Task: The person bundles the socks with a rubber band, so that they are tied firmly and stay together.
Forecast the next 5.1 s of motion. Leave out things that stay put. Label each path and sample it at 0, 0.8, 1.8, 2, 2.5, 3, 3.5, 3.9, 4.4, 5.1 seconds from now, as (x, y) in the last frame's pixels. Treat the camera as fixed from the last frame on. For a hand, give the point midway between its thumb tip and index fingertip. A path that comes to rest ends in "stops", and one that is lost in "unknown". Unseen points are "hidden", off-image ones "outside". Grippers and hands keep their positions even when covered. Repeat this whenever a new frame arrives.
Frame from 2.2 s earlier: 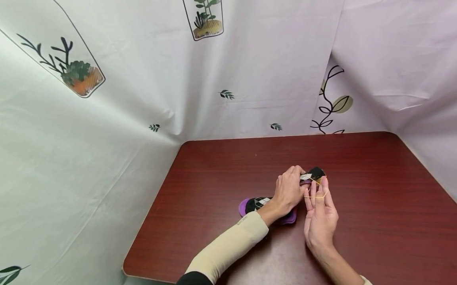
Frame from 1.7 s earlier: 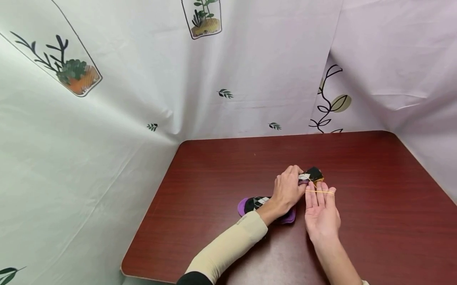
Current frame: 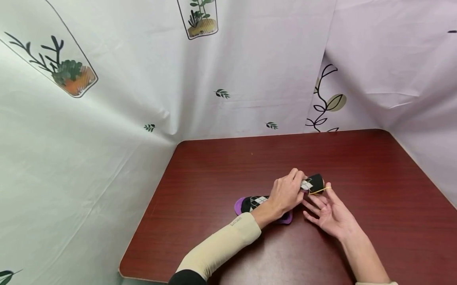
yellow rubber band: (318, 191) (321, 193) (315, 197) (315, 197) (313, 196) (313, 194) (309, 190) (307, 188) (308, 185) (300, 188)
left hand: (303, 185) (306, 193) (302, 198) (301, 200) (299, 199) (297, 195) (306, 193) (308, 189) (308, 183) (303, 190)
right hand: (320, 188) (318, 189) (313, 195) (312, 196) (312, 194) (314, 189) (315, 189) (314, 188) (318, 187) (312, 190)

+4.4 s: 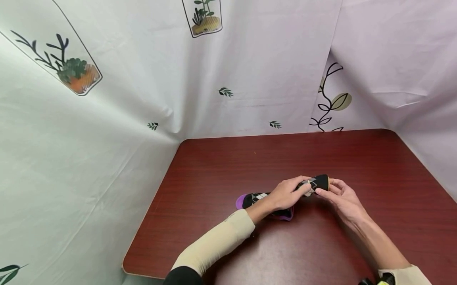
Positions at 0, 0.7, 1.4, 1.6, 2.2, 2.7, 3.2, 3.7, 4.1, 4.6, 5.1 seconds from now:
yellow rubber band: (311, 185) (304, 188) (303, 189) (302, 193) (302, 194) stops
left hand: (312, 183) (307, 190) (307, 193) (305, 194) (303, 196) (303, 198) (304, 198) (303, 199) (302, 199) (298, 204) (300, 199)
right hand: (321, 187) (316, 190) (313, 196) (312, 196) (311, 200) (312, 204) (315, 209) (317, 208) stops

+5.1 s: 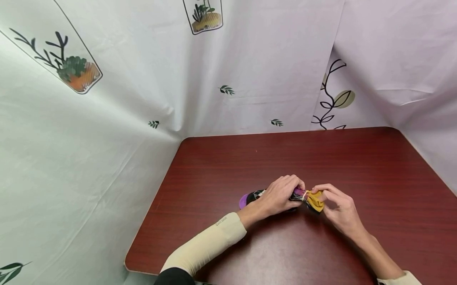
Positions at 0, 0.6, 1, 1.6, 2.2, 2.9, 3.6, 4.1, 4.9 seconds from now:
stack of argyle socks: (284, 202) (285, 204) (285, 204) (286, 204) (289, 205) (290, 205) (291, 203) (295, 201) (294, 195)
yellow rubber band: (304, 196) (304, 197) (305, 194) (305, 189) (308, 185) (308, 186) (316, 191) (326, 186) (333, 188)
left hand: (302, 198) (303, 203) (304, 201) (310, 193) (313, 190) (312, 191) (292, 206) (280, 209) (253, 193)
right hand: (321, 206) (315, 203) (314, 200) (312, 198) (312, 193) (310, 190) (317, 188) (327, 182) (336, 185)

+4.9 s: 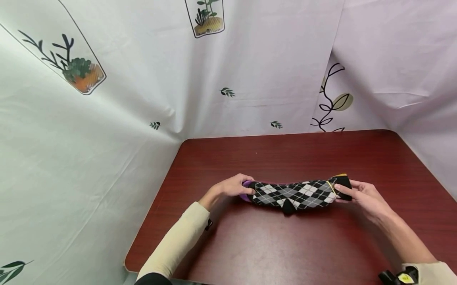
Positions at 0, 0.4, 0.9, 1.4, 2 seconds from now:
stack of argyle socks: (294, 196) (293, 191) (287, 190) stops
yellow rubber band: (332, 188) (328, 188) (321, 185) stops
left hand: (254, 194) (252, 186) (248, 185) stops

